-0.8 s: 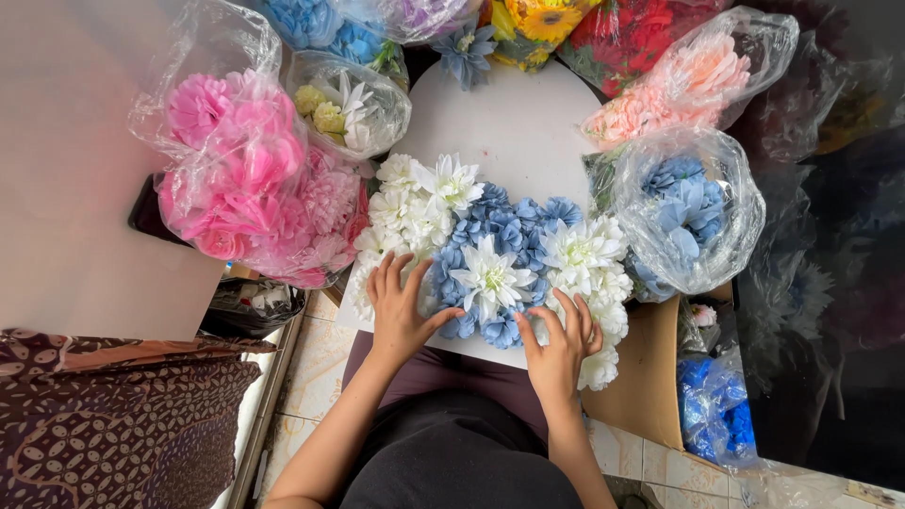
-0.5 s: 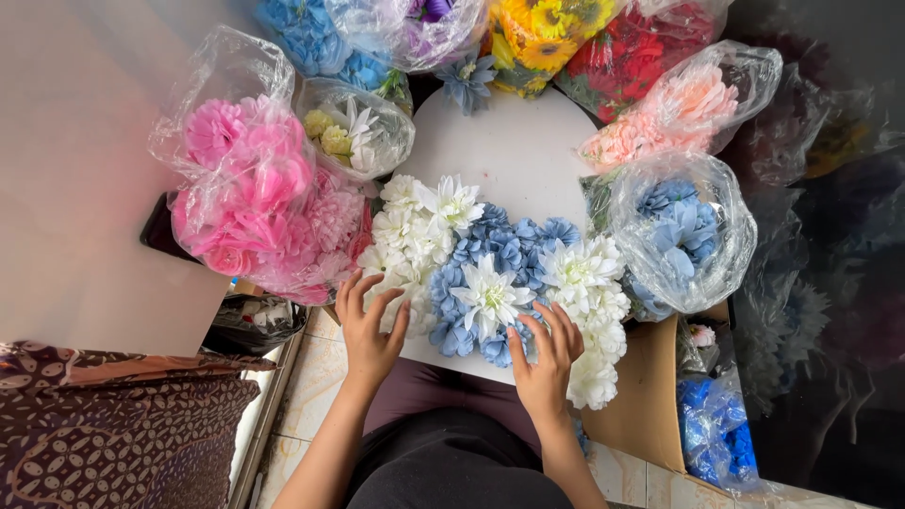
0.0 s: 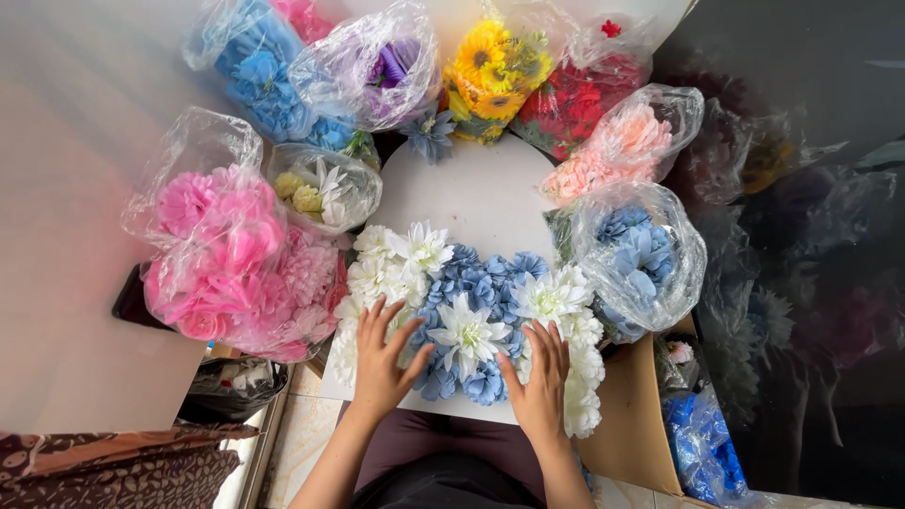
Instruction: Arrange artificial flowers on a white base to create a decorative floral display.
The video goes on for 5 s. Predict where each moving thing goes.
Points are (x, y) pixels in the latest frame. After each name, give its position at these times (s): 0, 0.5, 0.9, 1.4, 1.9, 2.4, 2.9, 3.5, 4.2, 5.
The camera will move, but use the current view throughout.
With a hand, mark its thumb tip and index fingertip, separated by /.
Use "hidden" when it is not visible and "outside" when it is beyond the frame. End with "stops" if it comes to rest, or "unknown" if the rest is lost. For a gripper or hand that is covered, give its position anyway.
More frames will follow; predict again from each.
left hand: (434, 346)/(424, 317) (477, 346)/(459, 322) (423, 334)/(418, 326) (421, 341)/(409, 313) (405, 340)/(399, 327) (384, 358)/(372, 333) (366, 366)/(364, 336) (363, 367)/(357, 329) (370, 357)/(363, 328) (376, 332)/(370, 311)
right hand: (497, 358)/(524, 328) (500, 361)/(531, 324) (496, 366)/(520, 330) (482, 372)/(502, 334) (476, 366)/(499, 330) (470, 367)/(484, 333) (470, 369)/(483, 337) (463, 375)/(470, 348) (414, 384)/(411, 368) (407, 388)/(392, 356)

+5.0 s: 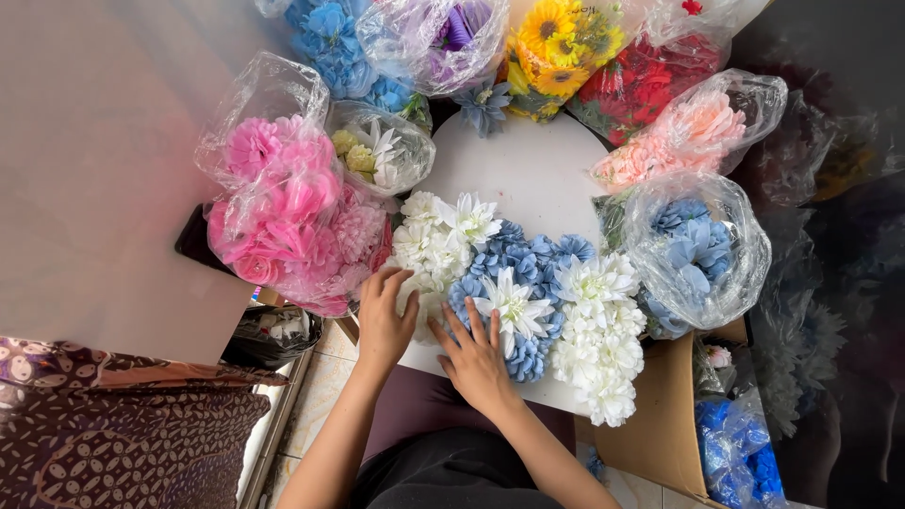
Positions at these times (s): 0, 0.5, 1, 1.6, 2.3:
left hand: (416, 295)/(413, 274) (472, 228)/(463, 213) (460, 224)/(456, 212) (470, 212)/(461, 214) (477, 210)/(465, 208)
right hand: (439, 353)/(429, 320) (446, 356)/(439, 322) (447, 354)/(444, 325) (450, 352)/(447, 328) (480, 246)/(491, 217)

